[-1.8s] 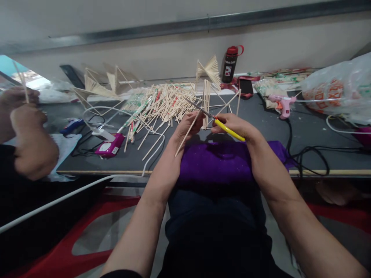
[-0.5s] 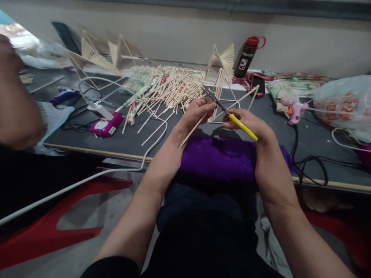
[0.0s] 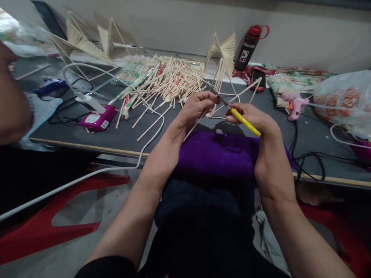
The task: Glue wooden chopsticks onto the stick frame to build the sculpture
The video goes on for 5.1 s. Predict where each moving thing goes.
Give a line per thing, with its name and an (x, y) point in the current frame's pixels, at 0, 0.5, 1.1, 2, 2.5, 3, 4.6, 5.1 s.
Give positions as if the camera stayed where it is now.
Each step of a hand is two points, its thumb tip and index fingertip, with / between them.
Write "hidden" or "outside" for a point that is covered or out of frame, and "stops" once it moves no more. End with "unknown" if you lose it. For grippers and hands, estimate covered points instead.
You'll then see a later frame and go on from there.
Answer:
scissors with yellow and red handles: (231, 109) (229, 109) (228, 111) (223, 109) (230, 102) (284, 76) (283, 78) (283, 84)
wooden chopstick: (195, 125) (194, 121) hidden hidden (185, 110) (187, 113) (198, 113) (192, 114)
left hand: (214, 104)/(218, 103) (210, 103)/(217, 104) (210, 104)/(218, 106) (210, 96)/(213, 102) (188, 78)/(192, 85) (194, 87)/(199, 88) (209, 93)/(210, 96) (197, 91)/(205, 90)
right hand: (224, 121)/(229, 119) (221, 121)/(225, 116) (219, 124)/(227, 120) (221, 119)/(224, 119) (221, 112)/(229, 114) (265, 76)/(264, 85) (284, 85)/(287, 84) (290, 80)/(298, 78)

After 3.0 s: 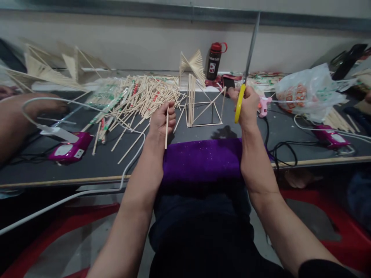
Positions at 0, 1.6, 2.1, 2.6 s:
scissors with yellow and red handles: (244, 83) (250, 82) (250, 87) (232, 86)
wooden chopstick: (167, 127) (175, 127) (170, 129) (158, 127)
left hand: (169, 102)/(173, 103) (183, 106)/(185, 109) (173, 106)/(179, 104) (155, 100)/(160, 101)
right hand: (229, 86)/(231, 92) (251, 88)/(254, 87) (255, 83)/(260, 81) (216, 114)/(218, 116)

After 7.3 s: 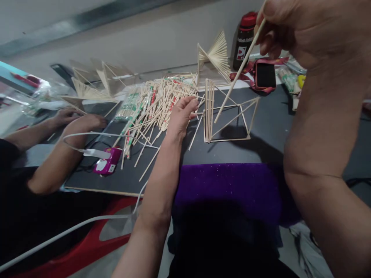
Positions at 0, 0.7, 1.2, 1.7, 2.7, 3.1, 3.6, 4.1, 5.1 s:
wooden chopstick: (240, 71) (221, 103) (215, 110) (215, 113) (214, 112) stops
left hand: (200, 98)/(198, 100) (216, 97)/(214, 99) (217, 98)/(215, 99) (218, 105)/(216, 105) (218, 108)/(216, 109) stops
right hand: (265, 19)/(267, 26) (226, 71)/(227, 71) (214, 81)/(219, 80) (218, 84)/(217, 83) (215, 84)/(216, 84) stops

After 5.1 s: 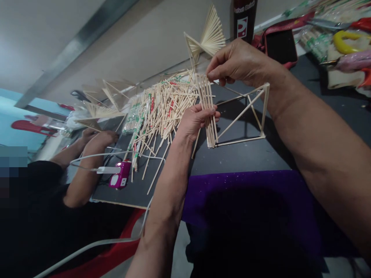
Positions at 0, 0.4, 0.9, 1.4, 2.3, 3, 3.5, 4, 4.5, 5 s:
wooden chopstick: (213, 112) (213, 112) (213, 113) (213, 112) (213, 112) (211, 111) (213, 117) (212, 117) (214, 117) (213, 120)
wooden stick frame: (234, 114) (234, 114) (235, 113) (235, 113) (234, 114) (232, 116) (230, 129) (229, 128) (228, 123) (228, 123)
left hand: (217, 109)/(216, 109) (217, 111)/(216, 108) (217, 111)/(217, 108) (217, 111)/(217, 108) (217, 110)/(216, 108) (216, 112)/(216, 110) (218, 120)/(219, 118) (217, 122)/(219, 117) (220, 118)/(219, 115) (221, 116)/(220, 115)
right hand: (213, 79)/(208, 79) (213, 80)/(209, 79) (212, 80)/(208, 79) (213, 80)/(209, 79) (214, 80)/(209, 79) (207, 82)/(210, 80) (219, 86)/(221, 83) (218, 80)/(218, 82) (224, 67)/(227, 69) outside

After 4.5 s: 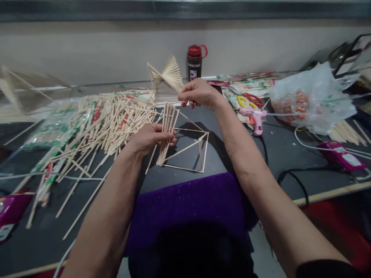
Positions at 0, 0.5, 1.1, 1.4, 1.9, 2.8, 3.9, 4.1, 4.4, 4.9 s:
pink hot glue gun: (255, 117) (255, 117) (255, 119) (253, 120) (255, 114) (187, 87) (179, 92) stops
right hand: (179, 101)/(181, 103) (257, 114)/(261, 117) (255, 128)/(260, 130) (254, 129)/(258, 131) (266, 125)/(266, 127) (199, 94)/(192, 93) (172, 108)/(177, 102) (173, 111)/(176, 106) (174, 111)/(176, 106) (176, 109)/(177, 105)

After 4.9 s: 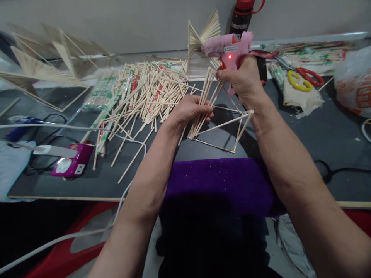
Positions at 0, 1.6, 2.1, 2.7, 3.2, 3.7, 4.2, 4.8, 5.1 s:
pink hot glue gun: (230, 49) hidden hidden (280, 39) (267, 52) (262, 56) stops

